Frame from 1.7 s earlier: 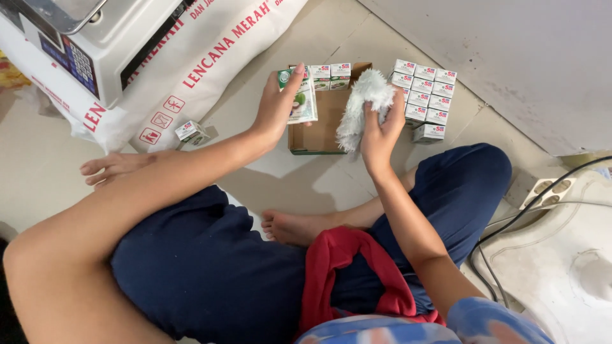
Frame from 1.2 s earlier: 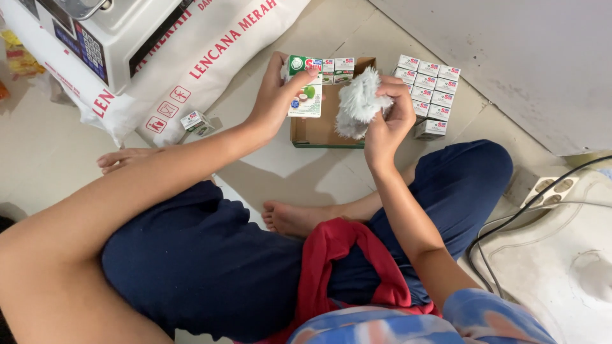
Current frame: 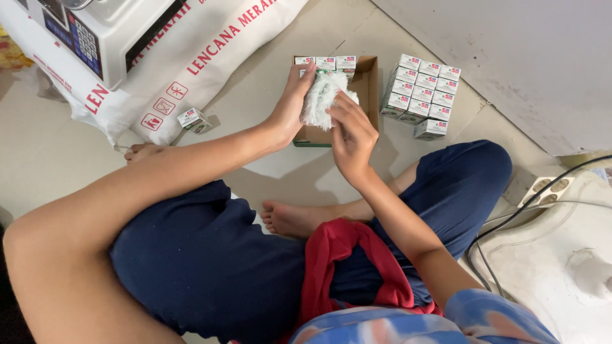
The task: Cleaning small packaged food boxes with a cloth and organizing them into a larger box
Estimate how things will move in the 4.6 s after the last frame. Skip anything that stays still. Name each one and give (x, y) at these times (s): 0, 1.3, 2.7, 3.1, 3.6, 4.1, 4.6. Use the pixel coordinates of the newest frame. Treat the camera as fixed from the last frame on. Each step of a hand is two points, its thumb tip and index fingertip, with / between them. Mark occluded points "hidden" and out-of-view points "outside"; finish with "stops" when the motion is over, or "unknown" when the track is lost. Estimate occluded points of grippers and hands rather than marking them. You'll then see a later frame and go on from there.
small green and white coconut milk carton: (318, 88) (325, 118) hidden (325, 88) (332, 89) (331, 91) (334, 86)
fluffy white cleaning cloth: (326, 97) (320, 82) (435, 77) (364, 101) (352, 94) (335, 115) (343, 111)
left hand: (311, 63)/(316, 76) (328, 104)/(328, 100) unknown
right hand: (339, 114)/(327, 113) (320, 122)/(333, 104) (449, 79)/(480, 59) (377, 97)/(376, 91) (365, 109)/(350, 104) (343, 131)/(335, 123) (358, 126)/(341, 120)

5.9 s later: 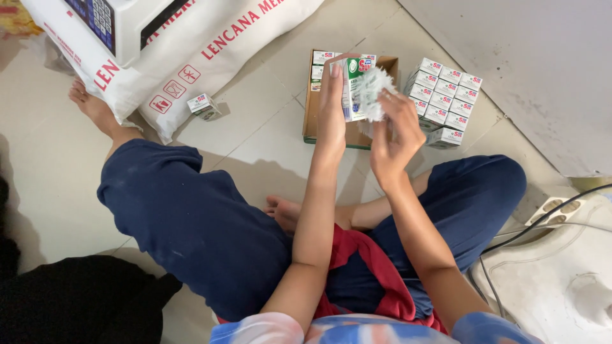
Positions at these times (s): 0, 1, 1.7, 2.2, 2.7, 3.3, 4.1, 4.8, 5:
small green and white coconut milk carton: (356, 89) (363, 89) (366, 81) (363, 83) (370, 83) (373, 101) (327, 119) stops
fluffy white cleaning cloth: (373, 94) (374, 108) (377, 107) (374, 102) (385, 100) (382, 75) (340, 100) (336, 104) (334, 109)
left hand: (337, 66)/(358, 64) (352, 60)/(353, 55) (357, 62)/(361, 47) (349, 67)/(363, 60) (363, 69)/(358, 53) (370, 73)/(366, 55) (314, 103)/(326, 94) (315, 103)/(326, 98) (316, 105)/(325, 102)
right hand: (385, 116)/(369, 105) (378, 125)/(364, 117) (381, 125)/(367, 118) (382, 121)/(369, 110) (391, 118)/(375, 109) (392, 95)/(380, 81) (338, 112)/(330, 106) (338, 116)/(331, 108) (339, 121)/(333, 114)

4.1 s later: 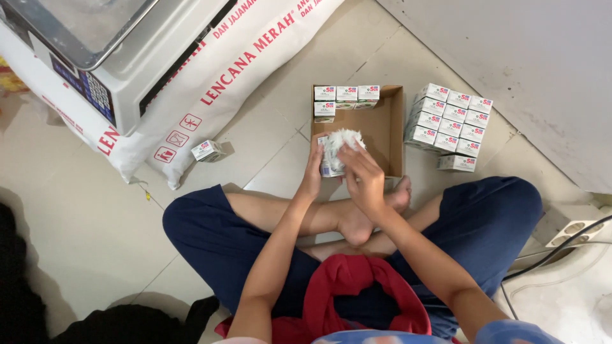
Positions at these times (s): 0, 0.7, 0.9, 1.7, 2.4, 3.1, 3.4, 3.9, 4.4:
small green and white coconut milk carton: (332, 158) (330, 154) (330, 155) (326, 150) (332, 143) stops
fluffy white cleaning cloth: (344, 148) (340, 146) (339, 148) (338, 139) (344, 132) (341, 143) (335, 157) (335, 139) (339, 136)
left hand: (318, 145)/(329, 131) (318, 142)/(329, 134) (320, 144)/(328, 138) (315, 135)/(326, 126) (322, 127)/(337, 121) (319, 131)/(334, 124) (324, 130)/(337, 122) stops
right hand: (343, 159)/(335, 156) (343, 157)/(335, 151) (344, 159)/(338, 154) (342, 152)/(336, 147) (344, 145)/(337, 140) (337, 154)/(328, 151) (323, 165)/(316, 163) (336, 150)/(327, 146) (343, 148)/(335, 145)

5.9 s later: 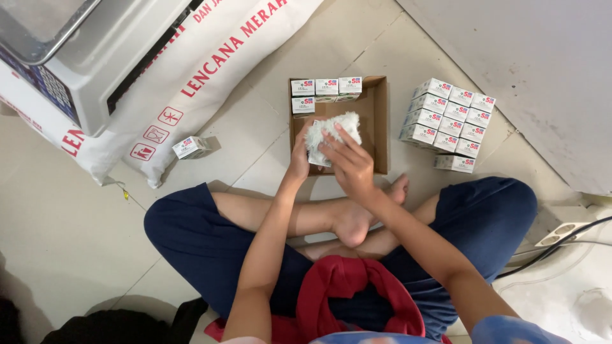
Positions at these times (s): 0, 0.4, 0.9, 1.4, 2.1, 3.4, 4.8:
fluffy white cleaning cloth: (332, 137) (330, 138) (328, 154) (325, 142) (322, 158) (322, 147) (331, 136)
left hand: (309, 125)/(328, 121) (309, 125)/(326, 122) (313, 127)/(329, 119) (307, 124)/(324, 118) (309, 124)/(326, 118) (309, 124)/(326, 119) (304, 130)/(316, 112)
right hand: (325, 153)/(316, 151) (326, 153)/(318, 149) (318, 167)/(310, 165) (319, 156)/(311, 156) (315, 171)/(307, 169) (316, 162)/(308, 160) (329, 149)/(320, 148)

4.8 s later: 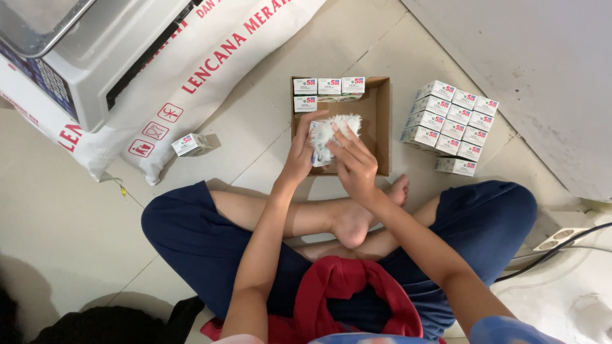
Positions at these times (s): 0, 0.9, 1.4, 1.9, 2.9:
fluffy white cleaning cloth: (334, 135) (331, 146) (322, 162) (320, 152) (326, 144)
left hand: (307, 128)/(319, 111) (307, 130)/(325, 125) (305, 127)/(323, 124) (303, 126)/(320, 121) (302, 126)/(318, 120)
right hand: (332, 148)/(323, 147) (320, 160)/(312, 157) (310, 178)/(300, 174) (314, 167)/(306, 164) (320, 159)/(312, 156)

